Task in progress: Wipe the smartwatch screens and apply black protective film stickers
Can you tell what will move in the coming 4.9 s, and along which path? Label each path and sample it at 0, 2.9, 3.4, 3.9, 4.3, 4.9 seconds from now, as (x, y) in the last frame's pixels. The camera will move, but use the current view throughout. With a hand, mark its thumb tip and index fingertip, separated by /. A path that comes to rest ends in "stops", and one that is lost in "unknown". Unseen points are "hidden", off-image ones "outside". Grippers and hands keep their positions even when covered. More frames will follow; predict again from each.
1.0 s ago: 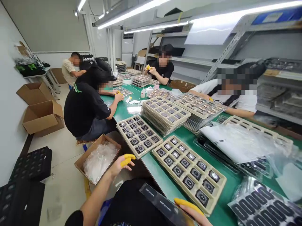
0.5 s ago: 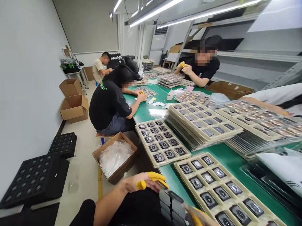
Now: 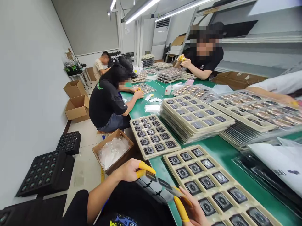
clear sheet of black film stickers: (159, 187) hidden hidden (165, 182) (173, 183) outside

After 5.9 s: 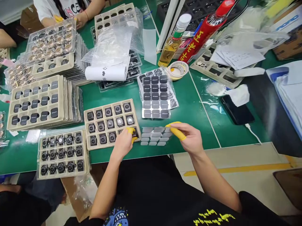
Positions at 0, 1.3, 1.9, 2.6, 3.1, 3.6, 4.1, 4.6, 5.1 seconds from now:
clear sheet of black film stickers: (156, 136) (159, 103) stops
black smartwatch body: (134, 132) (123, 160) (125, 156) (127, 146) (127, 151) (130, 154) (132, 150) (126, 147) (128, 148)
left hand: (132, 136)/(133, 133) (129, 166)/(138, 164) (129, 159)/(135, 158) (130, 157)/(124, 143) (130, 159)/(126, 149) (136, 161)/(130, 150) (136, 154)/(131, 144) (129, 152)/(123, 143) (132, 152)/(125, 142)
right hand: (170, 129)/(169, 126) (168, 109)/(165, 110) (174, 127)/(173, 117) (126, 149)/(124, 140) (125, 153)/(125, 148) (129, 150)/(128, 152) (150, 132)/(150, 134) (220, 75)/(227, 73) (167, 126)/(166, 123)

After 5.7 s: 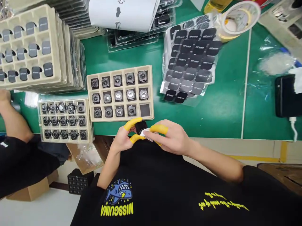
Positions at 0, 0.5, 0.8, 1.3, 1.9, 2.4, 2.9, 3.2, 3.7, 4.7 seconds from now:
black smartwatch body: (141, 128) (138, 128) (139, 130) (141, 125) (143, 121) (142, 118) (136, 123) (134, 126) (132, 127) (131, 121)
small white wiping cloth: (146, 134) (138, 127) (138, 131) (141, 123) (146, 115) (147, 115) (142, 131) (134, 135) (134, 130) (131, 115)
left hand: (144, 137)/(142, 120) (141, 137)/(139, 121) (143, 138)/(142, 123) (144, 135)/(142, 120) (145, 131)/(144, 116) (143, 129)/(144, 112) (136, 135)/(137, 115) (130, 140)/(136, 119) (130, 139)/(135, 120) (129, 132)/(133, 114)
right hand: (152, 136)/(140, 135) (147, 131)/(133, 128) (147, 135)/(133, 134) (147, 128)/(141, 127) (152, 121)/(144, 120) (153, 121)/(142, 120) (148, 131)/(139, 130) (141, 137)/(134, 138) (144, 131)/(137, 133) (141, 119)/(133, 118)

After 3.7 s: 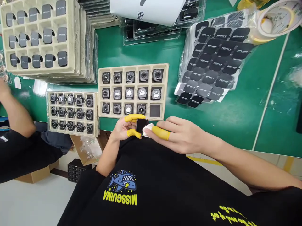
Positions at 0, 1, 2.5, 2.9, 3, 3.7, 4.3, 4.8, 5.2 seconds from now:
clear sheet of black film stickers: (209, 70) (209, 70) (209, 70) (209, 70) (209, 70) (248, 120) (208, 133) (199, 135) (183, 129)
black smartwatch body: (142, 126) (141, 119) hidden (187, 127) (169, 122) (177, 155) (153, 148) (161, 142) (163, 138)
small white wiping cloth: (148, 130) (147, 116) (229, 110) (234, 111) stops
black protective film sticker: hidden hidden hidden hidden hidden (212, 135) (219, 119) (186, 134) (178, 124)
left hand: (139, 138)/(145, 120) (139, 131)/(143, 113) unknown
right hand: (155, 132)/(147, 133) (154, 119)/(145, 118) (239, 113)/(236, 106) (196, 107)/(229, 90) (195, 106)/(229, 89) (236, 154)/(269, 152) (242, 164)/(253, 163) (217, 151)/(219, 148) (178, 124)/(177, 112)

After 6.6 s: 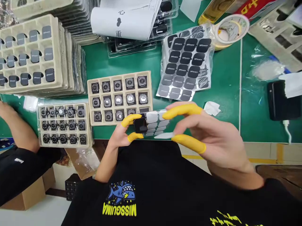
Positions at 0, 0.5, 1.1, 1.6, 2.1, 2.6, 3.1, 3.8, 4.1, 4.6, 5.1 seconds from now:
clear sheet of black film stickers: (157, 124) (157, 129) (157, 131) (156, 130) (156, 130) (154, 131) (155, 129) (147, 139) (143, 138) (134, 136) (135, 137)
black smartwatch body: (140, 124) (143, 129) (143, 130) (143, 129) (142, 129) (142, 129) (141, 128) (138, 127) (145, 113) stops
black protective film sticker: (147, 126) (143, 129) (144, 130) (145, 130) (144, 129) (143, 129) (141, 128) (138, 126) (145, 113) stops
left hand: (141, 139)/(140, 117) (144, 145)/(143, 118) (142, 146)/(142, 120) (144, 147)/(143, 120) (143, 146)/(141, 120) (141, 145)/(140, 119) (140, 142)/(139, 119) (139, 135)/(141, 122) (134, 135)/(132, 116) (123, 135)/(123, 125) (128, 133)/(129, 125)
right hand: (170, 137)/(174, 138) (145, 128)/(149, 130) (146, 127)/(149, 130) (146, 126)/(150, 131) (145, 125)/(149, 130) (145, 126)/(147, 131) (142, 132)/(143, 120) (142, 125)/(141, 129) (146, 114)/(145, 114) (144, 100)/(142, 92) (142, 99)/(141, 96)

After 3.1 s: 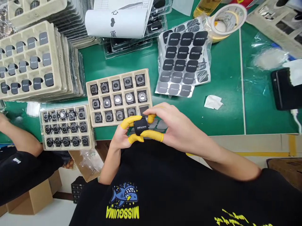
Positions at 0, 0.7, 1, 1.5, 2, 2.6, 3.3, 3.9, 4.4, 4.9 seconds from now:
clear sheet of black film stickers: (156, 127) (149, 138) (144, 136) (136, 135) (137, 136) (139, 134) (144, 139) (146, 142) (141, 135) (144, 135)
black smartwatch body: (141, 126) (139, 125) (145, 111) stops
black smartwatch body: (142, 96) (142, 96) (142, 96) (142, 96) (142, 95) (140, 118) (132, 129) (139, 130) (128, 128) (129, 128)
black protective film sticker: (141, 126) (139, 125) (145, 111) stops
left hand: (141, 141)/(139, 118) (140, 133)/(141, 120) (135, 134)/(132, 115) (124, 134)/(123, 124) (128, 133)/(129, 124) (140, 131)/(137, 115) (138, 142)/(131, 118) (143, 139)/(137, 122) (132, 133)/(121, 119) (133, 132)/(122, 120)
right hand: (142, 130)/(143, 118) (143, 124)/(142, 127) (146, 112)/(145, 113) (143, 98)/(141, 91) (142, 98)/(140, 95) (139, 121)/(137, 113) (136, 125)/(136, 125) (139, 128)/(142, 132) (288, 33)/(296, 34) (264, 56)/(274, 49)

